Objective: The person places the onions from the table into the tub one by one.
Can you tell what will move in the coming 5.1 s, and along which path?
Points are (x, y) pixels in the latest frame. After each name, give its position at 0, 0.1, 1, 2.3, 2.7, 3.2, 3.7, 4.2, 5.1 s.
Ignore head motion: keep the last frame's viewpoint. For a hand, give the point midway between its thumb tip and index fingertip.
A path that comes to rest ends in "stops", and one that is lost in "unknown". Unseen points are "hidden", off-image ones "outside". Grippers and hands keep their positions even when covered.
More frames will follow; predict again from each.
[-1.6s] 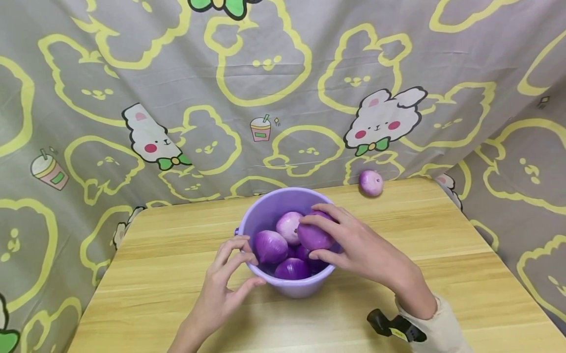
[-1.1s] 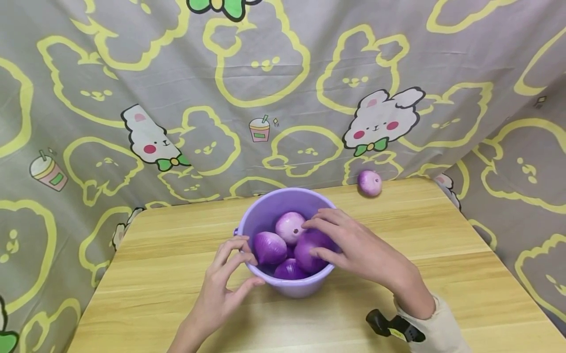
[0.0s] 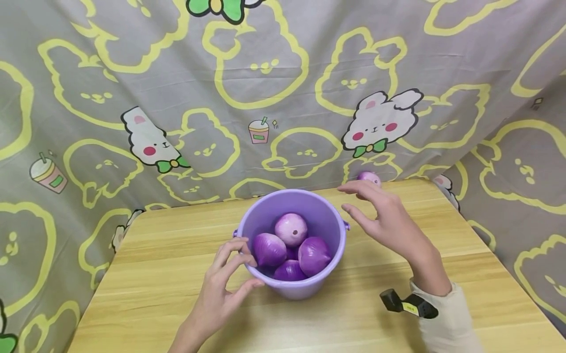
right hand: (344, 200) (350, 196) (379, 186) (379, 189) (379, 187) (376, 186) (370, 187) (365, 185) (362, 184)

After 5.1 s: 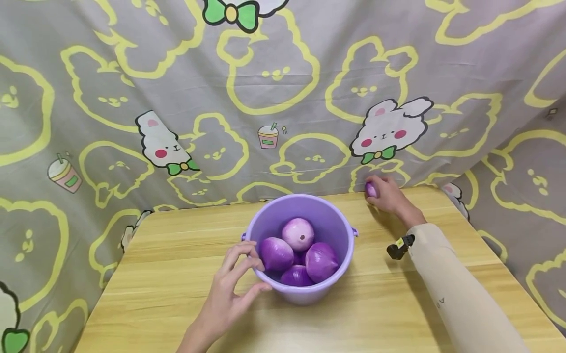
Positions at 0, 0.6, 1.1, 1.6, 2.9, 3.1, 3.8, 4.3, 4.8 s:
purple onion: (374, 190) (377, 190) (382, 190) (391, 190) (407, 192) (405, 192) (407, 189) stops
right hand: (370, 190) (372, 191) (377, 190) (385, 187) (399, 189) (398, 190) stops

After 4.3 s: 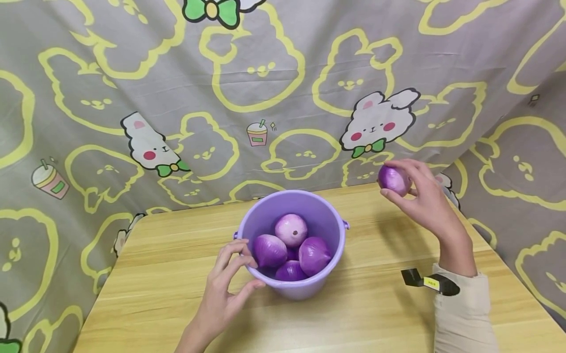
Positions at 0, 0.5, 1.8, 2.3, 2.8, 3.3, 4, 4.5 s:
purple onion: (394, 179) (395, 178) (393, 175) (385, 177) (361, 185) (343, 191) (328, 199) (325, 201)
right hand: (386, 179) (386, 178) (386, 181) (379, 186) (351, 192) (337, 199) (321, 210) (318, 211)

